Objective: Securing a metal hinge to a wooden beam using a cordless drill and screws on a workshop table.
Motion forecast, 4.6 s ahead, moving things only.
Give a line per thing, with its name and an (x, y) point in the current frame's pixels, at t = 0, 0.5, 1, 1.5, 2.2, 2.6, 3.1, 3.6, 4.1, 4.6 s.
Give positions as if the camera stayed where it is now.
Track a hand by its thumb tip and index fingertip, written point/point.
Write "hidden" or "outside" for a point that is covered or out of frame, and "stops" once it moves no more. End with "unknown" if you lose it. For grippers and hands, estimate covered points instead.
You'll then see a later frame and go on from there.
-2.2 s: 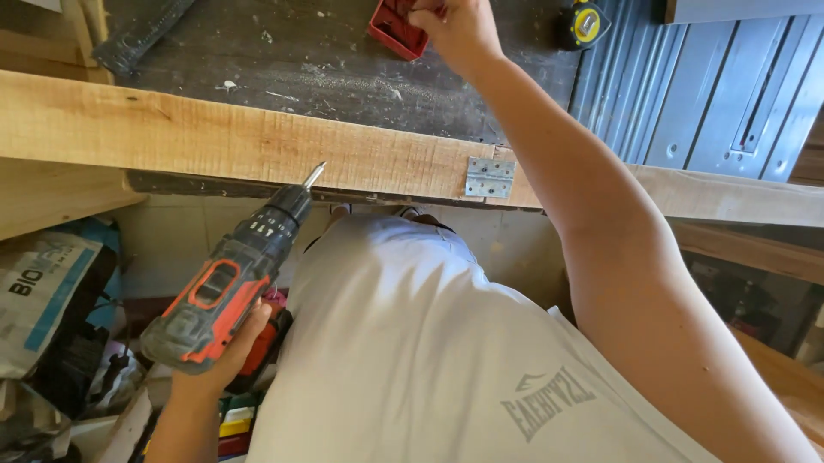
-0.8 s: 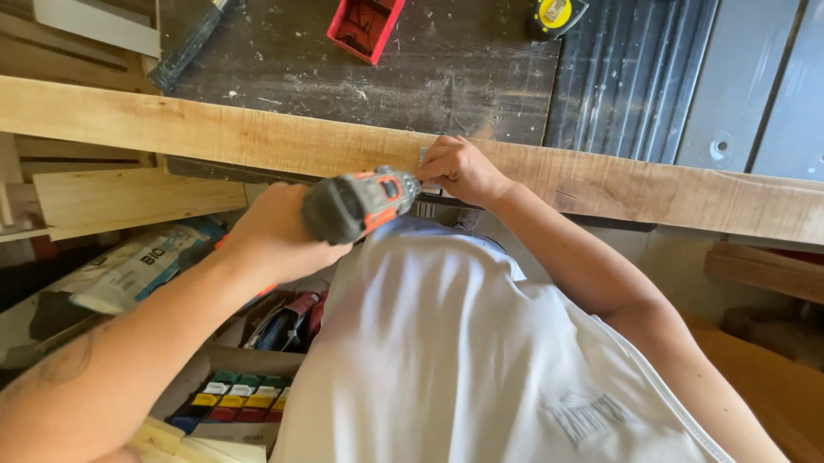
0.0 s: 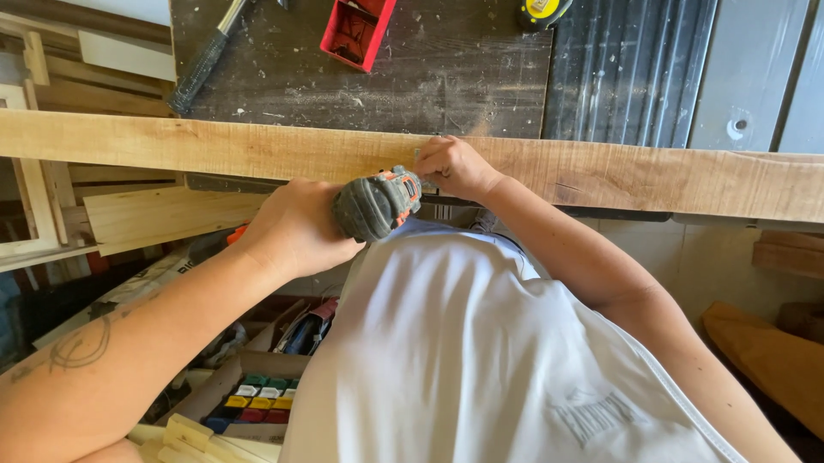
orange and gray cordless drill: (376, 205) (382, 204) (384, 207) (381, 203) (388, 194) (386, 194) (318, 217) (223, 248) (219, 244) (232, 242)
left hand: (364, 229)/(344, 231) (359, 225)/(351, 231) (355, 225)/(350, 219) (352, 230)/(348, 223) (365, 248)/(359, 235) (381, 255)/(372, 238) (321, 254)/(316, 242) (245, 270)/(239, 278) (242, 264)/(240, 262) (256, 263)/(254, 261)
right hand: (416, 177)/(419, 181) (412, 153)/(395, 161) (361, 204)/(356, 201) (374, 185)/(366, 192) (395, 166)/(379, 173) (390, 168)/(375, 176) (389, 64)/(393, 68) (361, 44)/(356, 50) (370, 42)/(373, 46) (361, 24)/(366, 32)

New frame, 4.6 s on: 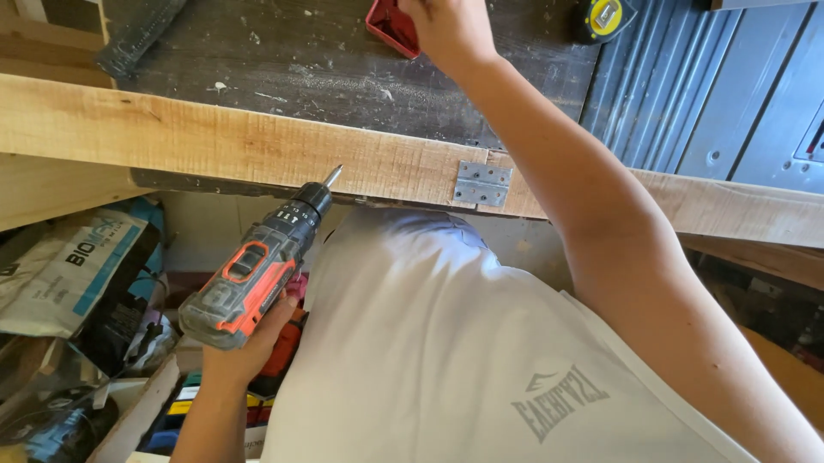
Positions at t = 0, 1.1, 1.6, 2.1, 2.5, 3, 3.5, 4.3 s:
orange and gray cordless drill: (252, 273) (425, 264) (451, 270) (518, 216) (530, 222) (528, 224) (529, 224) (577, 260)
small dark screw: hidden (576, 190) (561, 197) (501, 178) (494, 177) (492, 178) (496, 179) hidden
left hand: (288, 298)/(282, 294) (445, 295)/(434, 284) (468, 295)/(464, 266) (513, 258)/(478, 248) (526, 261)/(491, 252) (527, 260)/(490, 251) (525, 261)/(493, 252) (525, 253)/(504, 247)
right hand: outside/(413, 10) (572, 189)/(579, 180) (555, 198)/(560, 190) (503, 181)/(502, 174) (493, 179)/(492, 176) (491, 177)/(491, 172) (496, 177)/(496, 174) (679, 276)/(661, 250)

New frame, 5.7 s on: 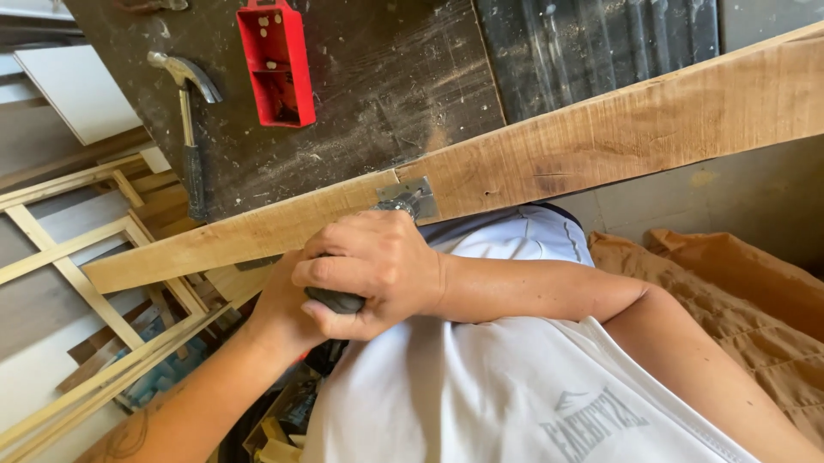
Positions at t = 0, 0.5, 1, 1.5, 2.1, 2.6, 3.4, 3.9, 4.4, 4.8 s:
orange and gray cordless drill: (342, 286) (340, 283) (261, 324) (114, 228) (188, 188) (160, 208) stops
long wooden beam with metal hinges: (406, 197) (406, 197) (406, 197) (406, 197) (406, 197) (407, 193) (408, 190) (383, 189) (398, 170) (395, 170)
left hand: (362, 282)/(353, 281) (368, 285)/(359, 285) (345, 296)/(339, 295) (190, 165)/(181, 164) (230, 121)/(217, 115) (320, 252)/(279, 194) (299, 236)/(292, 189) (290, 247)/(285, 204) (303, 220)/(276, 203) (294, 223)/(277, 204)
right hand: (308, 302)/(297, 283) (308, 301)/(300, 284) (323, 299)/(305, 219) (437, 208)/(423, 172) (454, 228)/(424, 156) (490, 200)/(441, 136) (483, 209)/(443, 139) (436, 210)/(429, 140) (466, 170)/(465, 131) (459, 164)/(458, 129)

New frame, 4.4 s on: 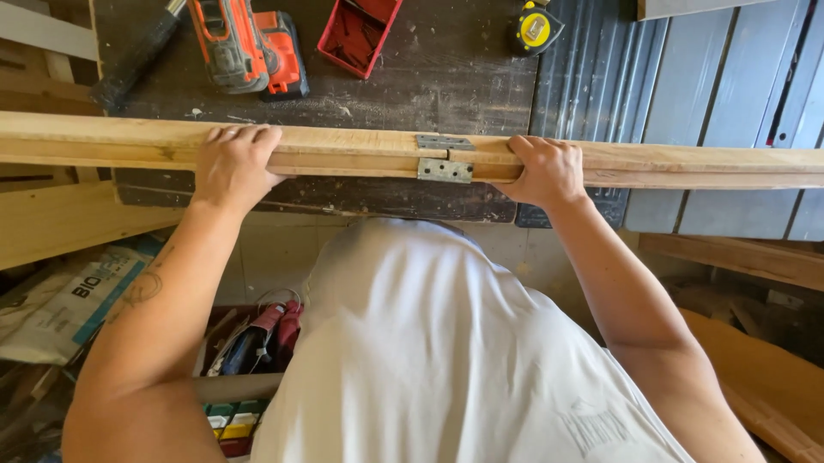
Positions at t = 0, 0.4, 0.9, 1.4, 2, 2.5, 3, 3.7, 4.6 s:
long wooden beam with metal hinges: (445, 157) (446, 155) (448, 145) (448, 146) (448, 147) (446, 167) (441, 188) stops
left hand: (292, 170)/(276, 137) (281, 168)/(276, 138) (305, 169)/(279, 129) (308, 165)/(271, 133) (307, 164)/(271, 134) (298, 182)/(285, 149) (298, 201)/(292, 186) (273, 219)/(277, 145) (254, 220)/(278, 153)
right hand: (494, 180)/(513, 150) (496, 173)/(511, 146) (491, 163)/(519, 130) (491, 167)/(522, 138) (490, 165)/(522, 137) (490, 181)/(510, 155) (495, 216)/(493, 177) (498, 231)/(502, 151) (523, 224)/(509, 153)

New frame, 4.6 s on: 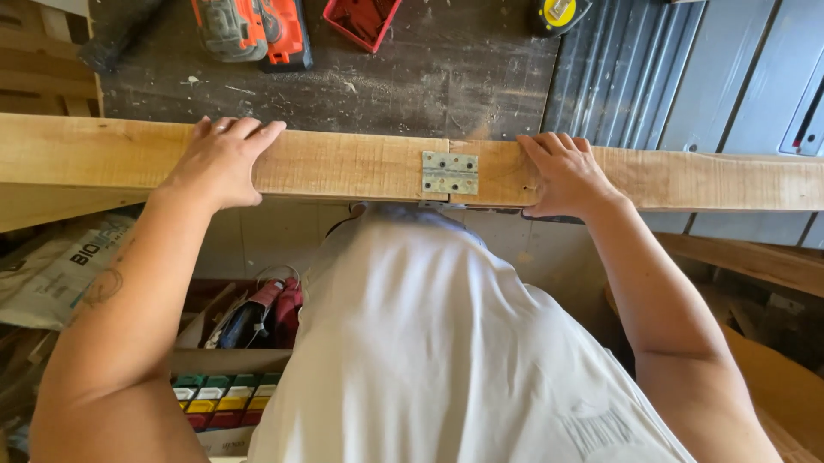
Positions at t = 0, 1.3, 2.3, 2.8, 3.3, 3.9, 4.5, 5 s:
long wooden beam with metal hinges: (449, 171) (452, 141) (443, 136) (442, 134) (442, 134) (442, 135) (442, 133) (441, 160)
left hand: (250, 196)/(277, 127) (256, 160)/(249, 122) (267, 151)/(259, 109) (268, 153)/(260, 108) (289, 181)/(275, 99) (294, 186)/(282, 98) (278, 176)/(286, 102) (288, 151)/(290, 118)
right hand: (530, 215)/(521, 139) (535, 162)/(556, 139) (515, 147)/(533, 105) (472, 160)/(503, 107) (473, 161)/(503, 102) (458, 184)/(470, 103) (474, 168)/(471, 100) (469, 158)/(461, 110)

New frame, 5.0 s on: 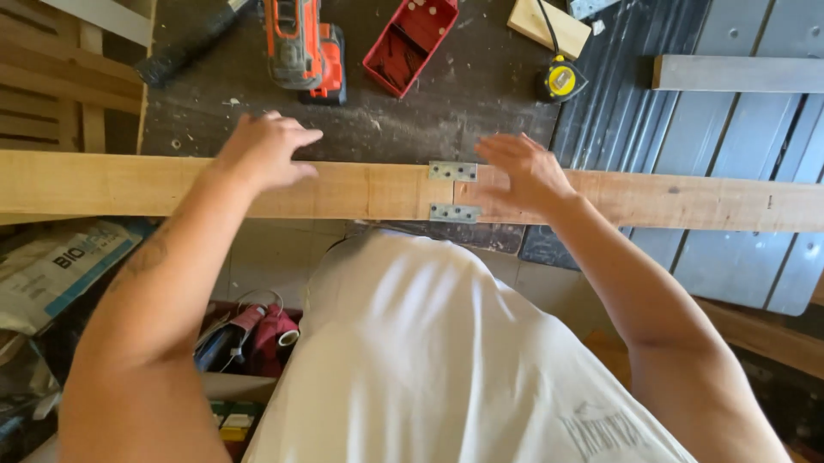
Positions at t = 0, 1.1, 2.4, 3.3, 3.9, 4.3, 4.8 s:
orange and gray cordless drill: (301, 49) (301, 49) (439, 131) (509, 141) (503, 136) (516, 138) (500, 144)
long wooden beam with metal hinges: (453, 192) (461, 154) (471, 139) (499, 142) stops
left hand: (312, 170)/(318, 141) (272, 149)/(278, 125) (416, 166)/(395, 146) (492, 165)/(479, 147) (491, 163)/(483, 139) (510, 178)/(497, 146) (493, 180)/(485, 164)
right hand: (478, 192)/(475, 149) (512, 172)/(502, 135) (491, 162)/(510, 136) (490, 164)/(499, 132) (481, 164)/(492, 132) stops

